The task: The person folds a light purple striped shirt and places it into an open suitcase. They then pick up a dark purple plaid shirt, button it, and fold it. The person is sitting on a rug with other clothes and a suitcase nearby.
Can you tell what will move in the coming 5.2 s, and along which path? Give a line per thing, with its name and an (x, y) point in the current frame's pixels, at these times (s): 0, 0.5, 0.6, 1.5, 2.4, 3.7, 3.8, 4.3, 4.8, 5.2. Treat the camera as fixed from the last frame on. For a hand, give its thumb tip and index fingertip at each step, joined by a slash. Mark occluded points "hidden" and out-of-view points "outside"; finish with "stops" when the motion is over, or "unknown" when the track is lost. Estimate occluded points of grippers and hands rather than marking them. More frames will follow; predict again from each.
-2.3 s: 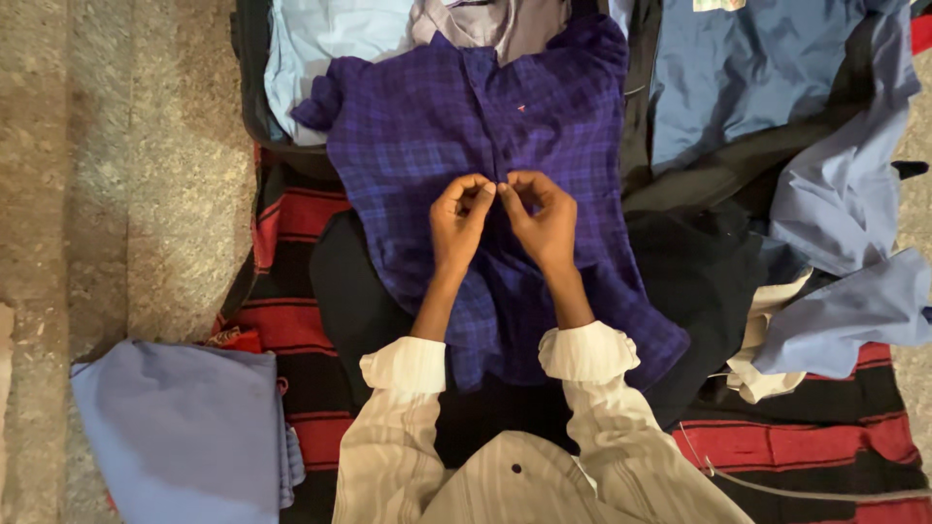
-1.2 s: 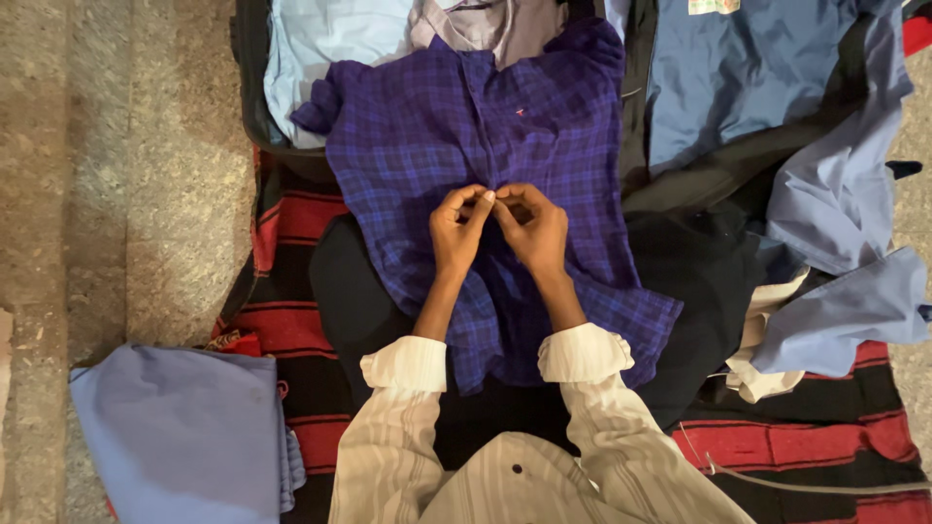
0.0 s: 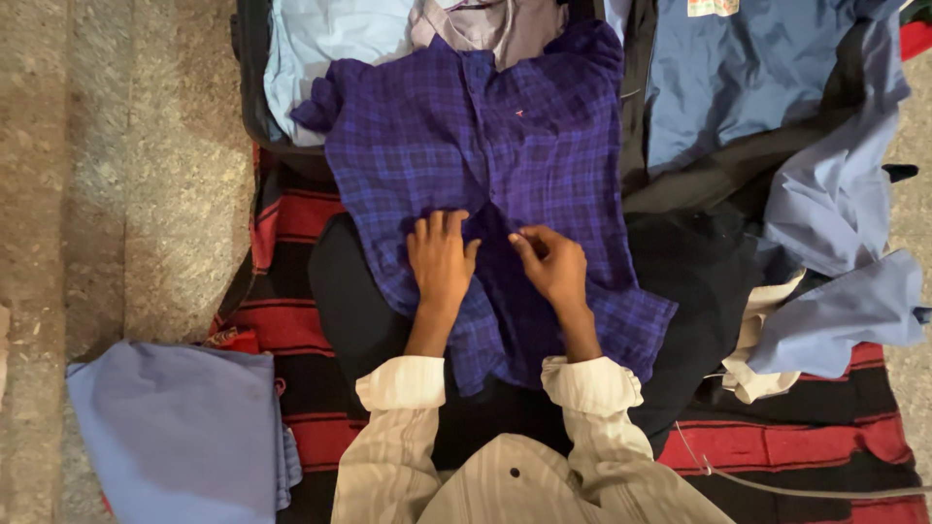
dark purple plaid shirt: (489, 195) (490, 200) (490, 201) (499, 198) (514, 199) (508, 201) stops
left hand: (475, 238)/(463, 215) (454, 234)/(440, 214) (447, 227)/(438, 215) (470, 235)/(480, 230) (512, 240)/(505, 233) (511, 242)/(506, 237) (509, 242)/(506, 238) (507, 241)/(498, 231) (508, 240)/(498, 235) (498, 296)/(476, 271)
right hand: (512, 237)/(524, 231) (526, 249)/(539, 249) (529, 244)/(540, 246) (499, 244)/(499, 242) (532, 239)/(535, 233) (519, 251)/(525, 242) (519, 251)/(525, 241) (518, 247)/(521, 236) (518, 245)/(520, 231) (527, 296)/(530, 273)

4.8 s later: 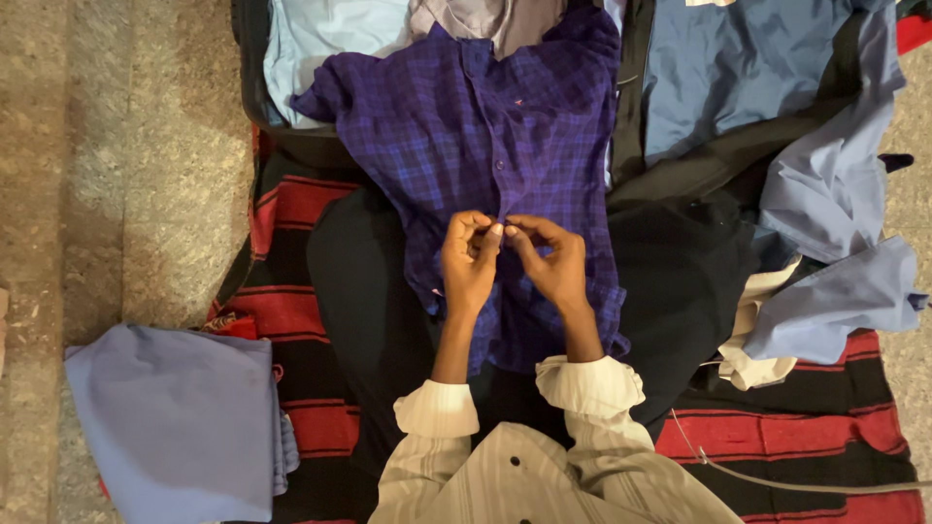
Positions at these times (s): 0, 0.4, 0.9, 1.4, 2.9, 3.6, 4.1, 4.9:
left hand: (500, 225)/(491, 221) (491, 283)/(468, 258) (465, 260)/(470, 252) (515, 290)/(484, 255) (498, 266)/(493, 252) (483, 245)/(472, 233) (484, 250)/(473, 235) (482, 256)/(481, 228)
right hand: (510, 230)/(513, 217) (520, 283)/(523, 260) (507, 272)/(514, 263) (549, 261)/(541, 251) (555, 253)/(548, 225) (570, 238)/(565, 228) (509, 250)/(510, 251) (498, 245)/(500, 235)

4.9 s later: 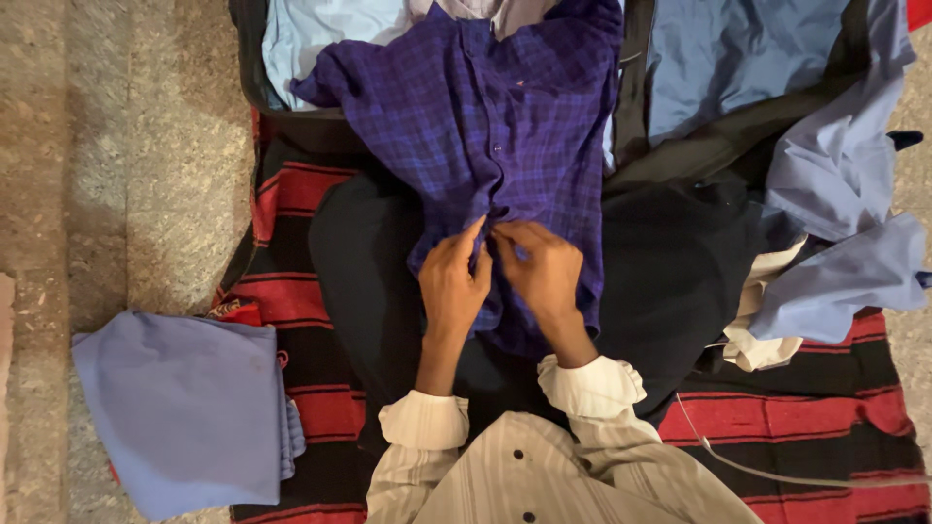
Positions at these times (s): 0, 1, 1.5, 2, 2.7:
left hand: (483, 245)/(481, 216) (481, 247)/(471, 218) (489, 238)/(475, 226) (480, 235)/(477, 230) (438, 195)/(412, 179)
right hand: (499, 233)/(501, 223) (492, 238)/(494, 225) (506, 239)/(500, 228) (500, 235)/(497, 225) (596, 158)/(602, 151)

